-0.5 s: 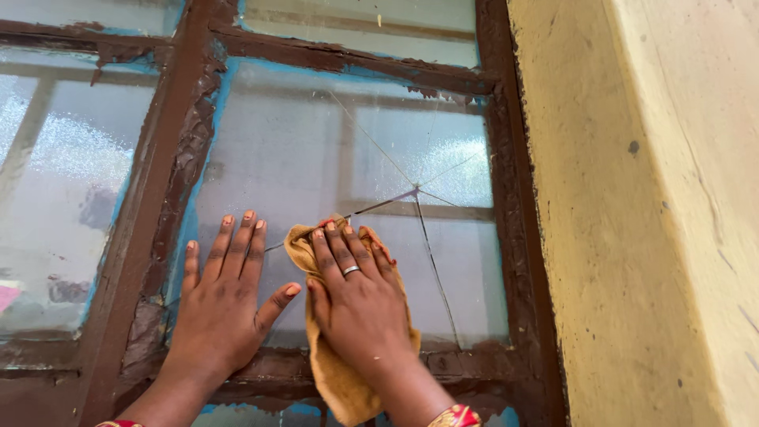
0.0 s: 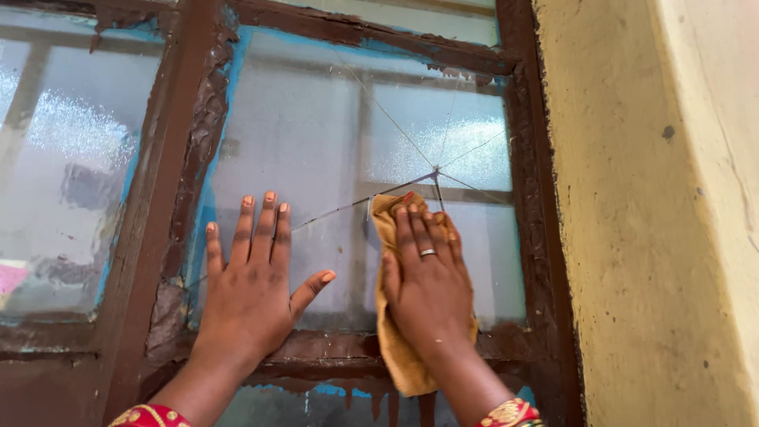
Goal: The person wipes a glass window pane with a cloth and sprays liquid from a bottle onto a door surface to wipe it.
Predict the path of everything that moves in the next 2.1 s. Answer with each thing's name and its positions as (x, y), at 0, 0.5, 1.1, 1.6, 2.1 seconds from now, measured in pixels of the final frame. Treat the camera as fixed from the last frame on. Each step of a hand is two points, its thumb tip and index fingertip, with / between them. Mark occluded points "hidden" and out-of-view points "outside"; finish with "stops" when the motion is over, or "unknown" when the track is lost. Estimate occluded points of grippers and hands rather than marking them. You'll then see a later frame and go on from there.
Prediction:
orange cloth: (409, 294) (430, 320) (345, 367) (482, 421) outside
left hand: (328, 276)/(278, 207) (324, 326)/(288, 240) (321, 400)/(289, 311) outside/(267, 395) outside
right hand: (387, 254)/(402, 209) (408, 287)/(414, 238) (329, 363)/(337, 307) (463, 408)/(484, 358) outside/(351, 414)

